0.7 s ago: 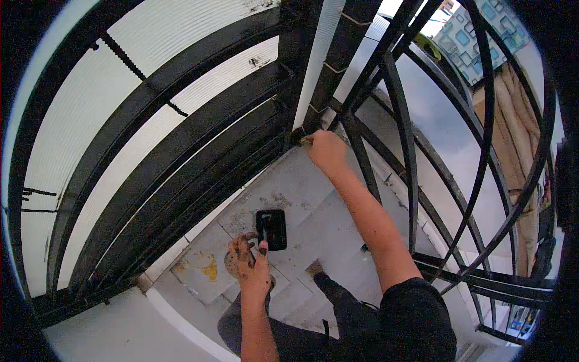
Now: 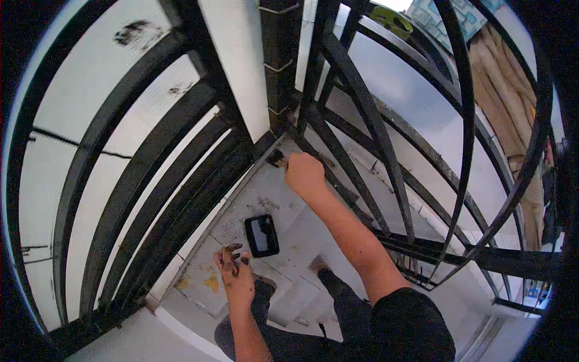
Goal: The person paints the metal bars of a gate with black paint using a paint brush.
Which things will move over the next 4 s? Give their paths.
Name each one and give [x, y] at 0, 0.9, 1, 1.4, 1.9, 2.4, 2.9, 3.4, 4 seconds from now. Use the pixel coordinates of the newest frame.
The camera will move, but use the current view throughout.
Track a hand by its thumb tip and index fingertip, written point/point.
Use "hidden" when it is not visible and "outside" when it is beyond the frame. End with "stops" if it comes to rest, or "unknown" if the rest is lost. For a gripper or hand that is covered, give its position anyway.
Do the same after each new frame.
wooden-handled paint brush: [281, 162] [285, 148] [281, 150] [280, 153] [274, 154] [290, 156] [279, 141] [283, 134] [277, 121]
left hand: [246, 254]/[240, 248] [253, 248]/[244, 242] [251, 251]/[243, 243] [254, 248]/[244, 241] [256, 249]/[245, 243] [247, 251]/[241, 246] [247, 253]/[239, 248] [247, 248]/[238, 245] [239, 242]/[226, 237]
right hand: [289, 164]/[287, 158] [287, 156]/[288, 156] [285, 158]/[287, 162] [287, 161]/[287, 158] [291, 159]/[287, 157] [306, 161]/[302, 155] [295, 145]/[292, 144] [300, 139]/[295, 135] [302, 119]/[293, 118]

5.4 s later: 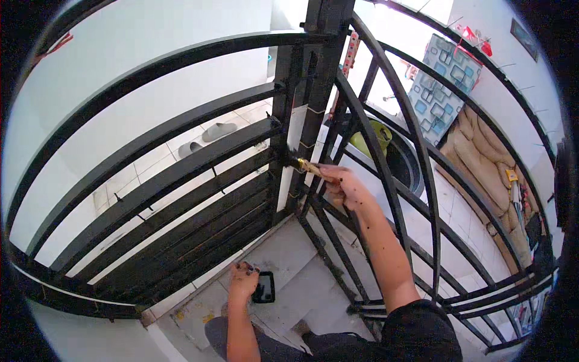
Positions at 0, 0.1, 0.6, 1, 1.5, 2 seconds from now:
wooden-handled paint brush: [307, 166] [312, 146] [321, 101] [335, 122] [322, 139] [315, 140]
left hand: [256, 271]/[246, 267] [255, 272]/[245, 268] [254, 272]/[245, 271] [245, 276]/[238, 272] [258, 269]/[245, 265] [260, 267]/[248, 265]
right hand: [323, 168]/[315, 171] [331, 149]/[334, 163] [344, 112]/[331, 116] [346, 147]/[336, 120] [339, 160]/[323, 130] [321, 157]/[319, 135]

